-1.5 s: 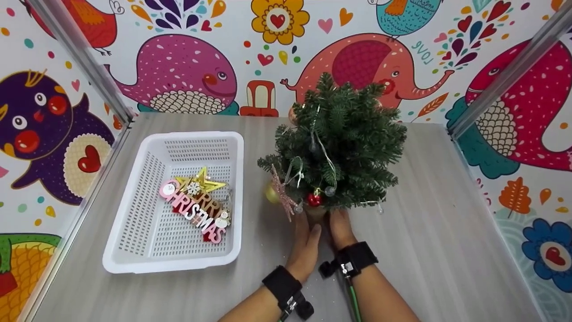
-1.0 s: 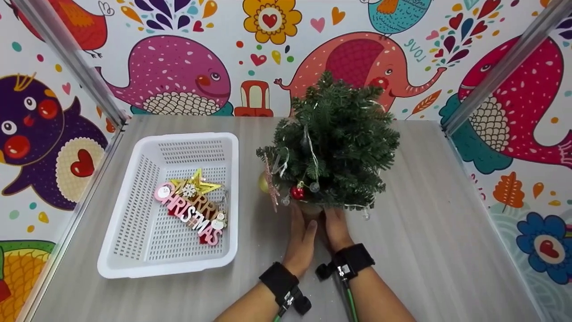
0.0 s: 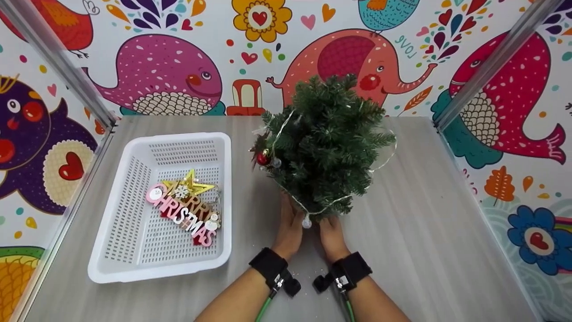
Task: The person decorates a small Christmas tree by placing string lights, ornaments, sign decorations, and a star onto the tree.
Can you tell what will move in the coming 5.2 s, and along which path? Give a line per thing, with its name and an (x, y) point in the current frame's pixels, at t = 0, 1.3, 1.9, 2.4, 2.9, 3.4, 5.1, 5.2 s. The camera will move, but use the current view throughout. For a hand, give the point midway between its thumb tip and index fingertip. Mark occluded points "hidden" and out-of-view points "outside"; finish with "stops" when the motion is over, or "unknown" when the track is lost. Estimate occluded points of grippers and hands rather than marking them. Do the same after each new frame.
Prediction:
Merry Christmas hanging sign: (184, 215) (184, 215) (184, 215) (188, 217) (188, 216) (181, 203) (304, 251) (309, 252)
left hand: (292, 203) (291, 253) (199, 201) (191, 214) (191, 213) (187, 201) (305, 251) (311, 251)
right hand: (318, 212) (314, 224) (309, 231) stops

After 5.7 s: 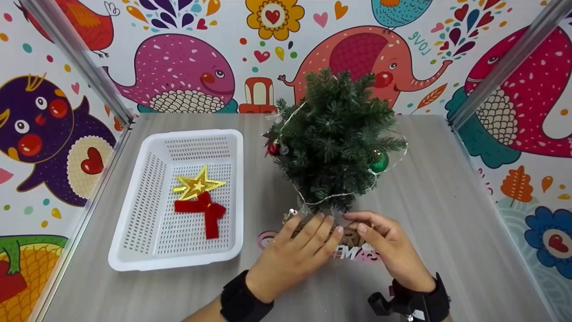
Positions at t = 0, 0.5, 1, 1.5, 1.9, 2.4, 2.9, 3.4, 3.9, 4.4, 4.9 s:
Merry Christmas hanging sign: (336, 248) (342, 258) (341, 265) (339, 261) (334, 256) (332, 257) (334, 260) (336, 256) (338, 243) (339, 253) (345, 252)
left hand: (334, 242) (334, 255) (337, 266) (337, 263) (331, 258) (329, 261) (328, 259) (328, 254) (333, 243) (339, 239) (331, 234)
right hand: (352, 226) (362, 223) (359, 216) (359, 220) (362, 221) (356, 224) (362, 217) (358, 221) (358, 222) (360, 239) (369, 231)

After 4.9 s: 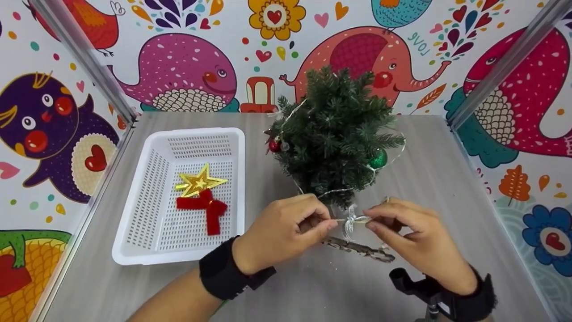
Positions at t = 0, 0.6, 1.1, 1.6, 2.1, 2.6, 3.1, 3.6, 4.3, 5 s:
Merry Christmas hanging sign: (344, 246) (351, 206) (339, 202) stops
red velvet bow: (208, 206) (208, 206) (208, 206) (208, 206) (208, 206) (208, 206) (208, 206) (208, 206) (209, 208) (216, 174)
left hand: (330, 228) (332, 154) (321, 125) (316, 138) (314, 145) (316, 151) (315, 153) (238, 140) (211, 199) (216, 175)
right hand: (367, 225) (385, 153) (368, 127) (368, 134) (373, 143) (369, 150) (371, 148) (386, 149) (398, 171) (399, 175)

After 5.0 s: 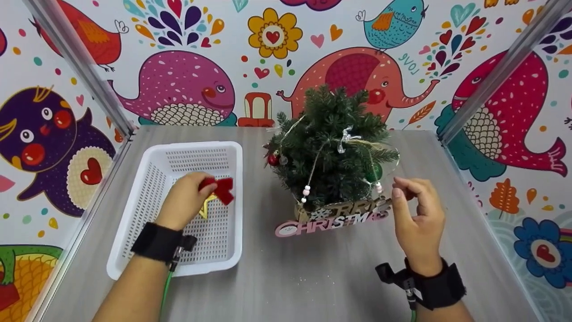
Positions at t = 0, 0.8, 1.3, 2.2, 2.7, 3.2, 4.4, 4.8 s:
red velvet bow: (217, 188) (334, 235) (354, 190) (344, 184) stops
left hand: (214, 188) (322, 233) (340, 191) (331, 186) (326, 178) (292, 173) (199, 207) (198, 203)
right hand: (394, 189) (347, 227) (360, 193) (353, 193) (364, 181) (369, 183) (399, 215) (395, 217)

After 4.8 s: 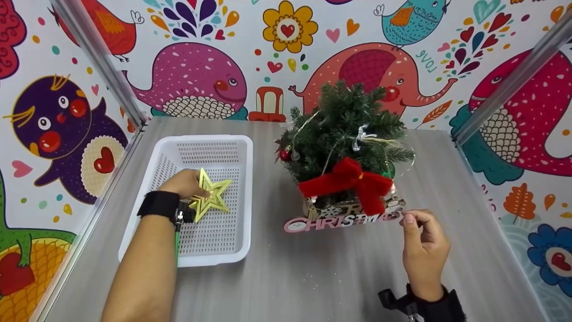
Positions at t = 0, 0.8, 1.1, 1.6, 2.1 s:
gold star tree topper: (208, 194) (273, 171) (341, 203) (395, 105) (381, 48)
left hand: (207, 195) (266, 180) (326, 209) (365, 129) (360, 70)
right hand: (406, 218) (380, 224) (346, 220) (384, 124) (380, 66)

